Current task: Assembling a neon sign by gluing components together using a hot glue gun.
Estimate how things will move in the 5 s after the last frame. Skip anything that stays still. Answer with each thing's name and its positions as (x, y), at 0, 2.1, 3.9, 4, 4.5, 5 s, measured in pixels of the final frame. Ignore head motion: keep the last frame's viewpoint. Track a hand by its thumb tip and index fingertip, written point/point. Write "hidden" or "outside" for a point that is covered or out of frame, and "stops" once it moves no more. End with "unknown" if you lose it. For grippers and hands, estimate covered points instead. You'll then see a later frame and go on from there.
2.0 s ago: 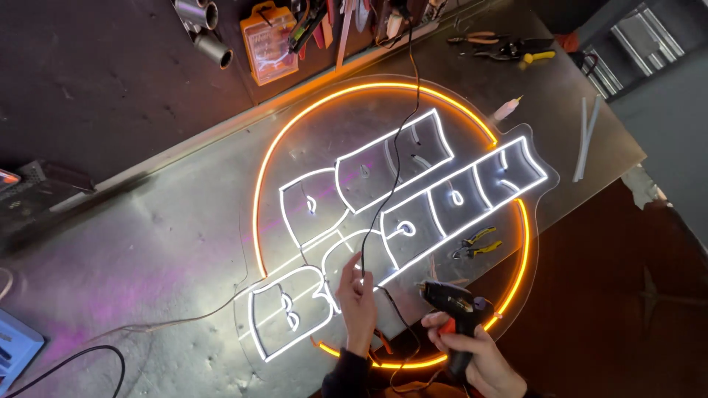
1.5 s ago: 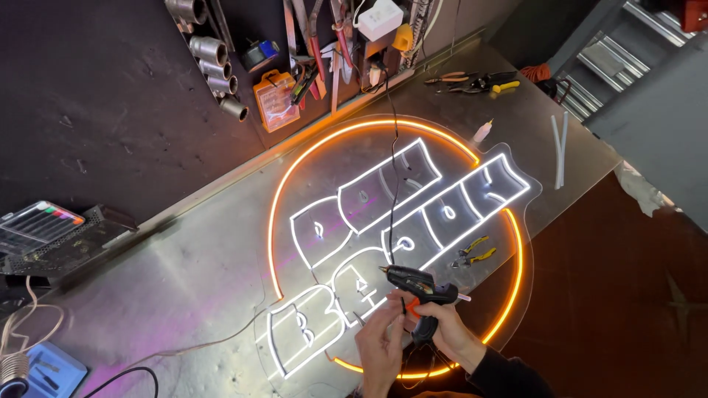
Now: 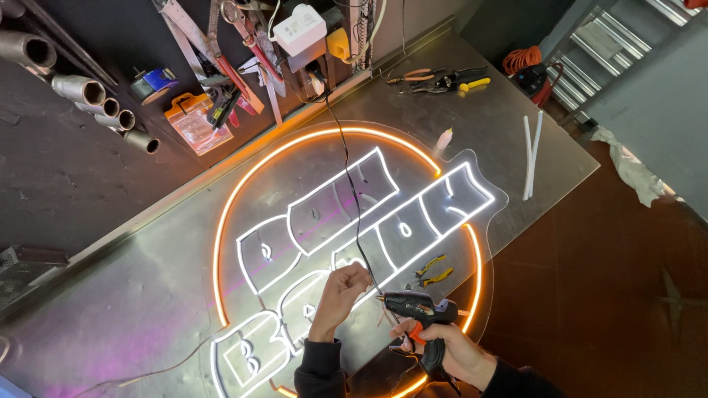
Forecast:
black hot glue gun: (421, 313) (471, 270) (571, 271) (555, 278) (586, 323) (522, 310)
black power cord of the glue gun: (361, 252) (399, 266) (399, 266) (399, 266) (382, 290) (286, 295)
left hand: (367, 279)/(368, 284) outside outside (328, 378)/(319, 363) (374, 302)/(369, 309) (328, 363)/(322, 364)
right hand: (424, 332)/(401, 328) (463, 290)/(448, 276) (536, 291)/(547, 278) (526, 300)/(533, 284) (564, 336)/(565, 329) (515, 314)/(509, 307)

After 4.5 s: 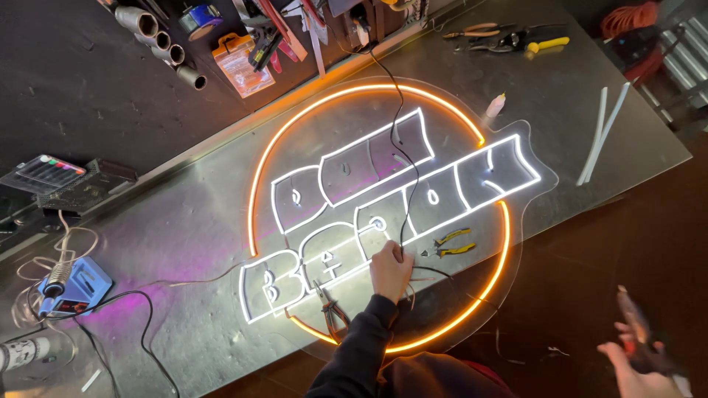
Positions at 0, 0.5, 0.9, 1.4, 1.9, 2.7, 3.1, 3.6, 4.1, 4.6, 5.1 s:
black hot glue gun: (644, 337) (569, 303) (396, 277) (359, 268) (348, 264) (355, 271) (347, 264) (363, 279) stops
black power cord of the glue gun: (402, 238) (301, 218) (199, 173) (261, 205) (319, 223) (332, 229) (336, 233) (342, 235) (344, 238) (346, 240) (350, 243)
left hand: (407, 252)/(400, 258) (349, 294)/(343, 293) (314, 271)/(309, 262) (317, 266)/(313, 255) (326, 279)/(318, 253) (316, 269)/(327, 259) (314, 280)/(328, 270) (313, 281)/(326, 269) (316, 283)/(327, 270) (316, 281)/(325, 269) (319, 288)/(329, 276)
right hand: (610, 342)/(614, 336) (558, 304)/(553, 296) (394, 290)/(400, 269) (368, 293)/(358, 249) (356, 284)/(347, 245) (360, 288)/(354, 259) (351, 278)/(347, 250) (371, 294)/(363, 267) (377, 293)/(366, 266) (370, 296)/(368, 269) (376, 297)/(370, 270)

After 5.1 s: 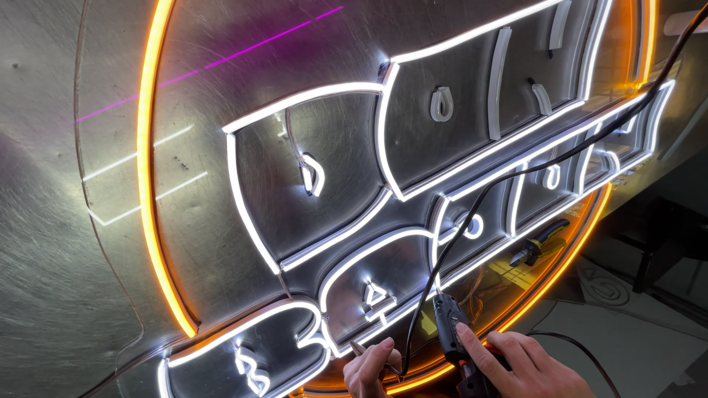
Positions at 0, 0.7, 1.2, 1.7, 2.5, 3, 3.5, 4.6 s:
black hot glue gun: (457, 341) (462, 337) (464, 337) (463, 337) (464, 336) (507, 329) (506, 319) (479, 273)
black power cord of the glue gun: (426, 287) (432, 286) (431, 286) (432, 286) (433, 286) (431, 291) (429, 286) (412, 321)
left hand: (400, 386)/(384, 339) (404, 389)/(388, 337) (403, 393)/(386, 336) (406, 388)/(387, 337) (403, 387)/(388, 338) (403, 397)/(388, 340) (421, 386)/(387, 336) (393, 352)/(354, 343)
right hand: (484, 373)/(463, 329) (484, 368)/(469, 320) (488, 367)/(472, 322) (488, 368)/(473, 325) (487, 368)/(473, 325) (501, 353)/(508, 313) (509, 346)/(511, 303) (474, 298)/(510, 279)

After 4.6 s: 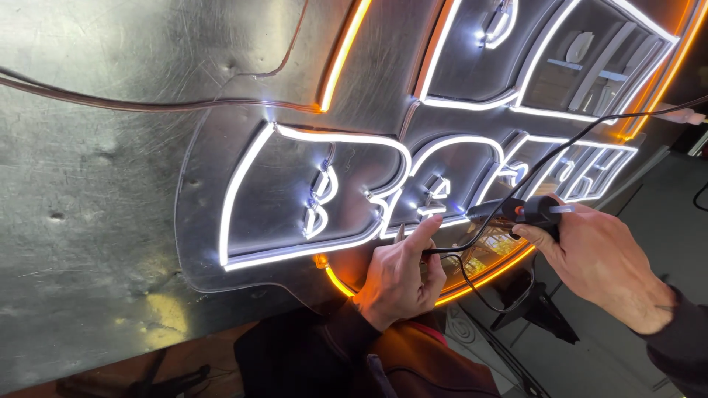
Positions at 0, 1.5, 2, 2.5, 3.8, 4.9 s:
black hot glue gun: (522, 212) (524, 208) (524, 207) (520, 203) (514, 206) (503, 239)
black power cord of the glue gun: (503, 205) (499, 203) (497, 203) (494, 203) (492, 202) (449, 215)
left hand: (435, 253)/(433, 214) (435, 252)/(431, 213) (432, 251)/(429, 213) (430, 252)/(427, 213) (427, 252)/(425, 212) (411, 259)/(420, 225)
right hand: (517, 229)/(539, 227) (515, 226)/(534, 217) (516, 222)/(534, 217) (513, 221)/(553, 230) (508, 223)/(523, 213) (517, 249)/(497, 250)

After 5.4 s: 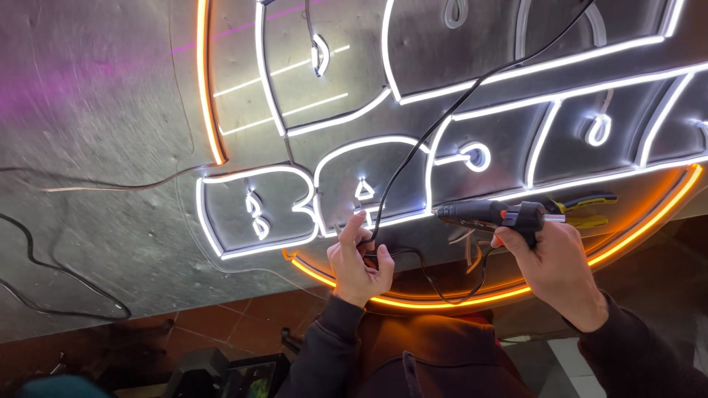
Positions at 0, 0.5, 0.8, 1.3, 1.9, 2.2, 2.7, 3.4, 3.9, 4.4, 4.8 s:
black hot glue gun: (498, 217) (494, 210) (494, 205) (492, 208) (492, 203) (492, 199) (487, 191) (490, 202) (488, 204) (485, 198) (491, 199)
right hand: (497, 230)/(500, 235) (494, 223)/(499, 230) (493, 219)/(497, 224) (493, 222)/(497, 223) (493, 217)/(500, 223) (494, 213)/(501, 221) (479, 204)/(485, 199) (491, 210)/(505, 222) (491, 216)/(496, 215) (488, 212)/(503, 222) (493, 211)/(503, 217)

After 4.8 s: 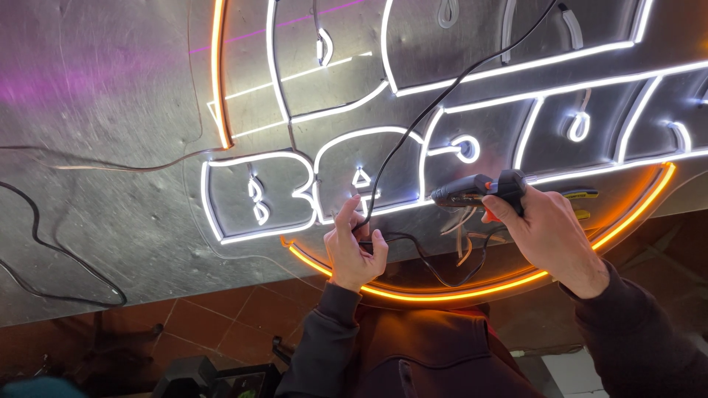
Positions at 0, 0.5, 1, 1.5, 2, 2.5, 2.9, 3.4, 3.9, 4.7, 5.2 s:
black hot glue gun: (487, 191) (485, 192) (643, 232) outside (547, 372) (487, 320) (490, 274) (431, 218) (437, 203) stops
black power cord of the glue gun: (377, 180) (378, 180) (379, 182) (382, 187) (356, 197) (363, 189) (372, 173) (371, 159) (378, 152) stops
left hand: (375, 230)/(354, 195) (376, 230)/(354, 196) (377, 231)/(355, 197) (376, 236)/(360, 205) (345, 249)/(334, 217) (331, 238)/(324, 213) (333, 235)/(330, 215) (329, 233)/(325, 207) stops
right hand: (488, 201)/(499, 209) (484, 204)/(497, 214) (636, 220)/(576, 208) outside outside/(518, 339) (493, 334)/(475, 303) (487, 289)/(491, 257) (418, 240)/(446, 200) (426, 225)/(451, 185) stops

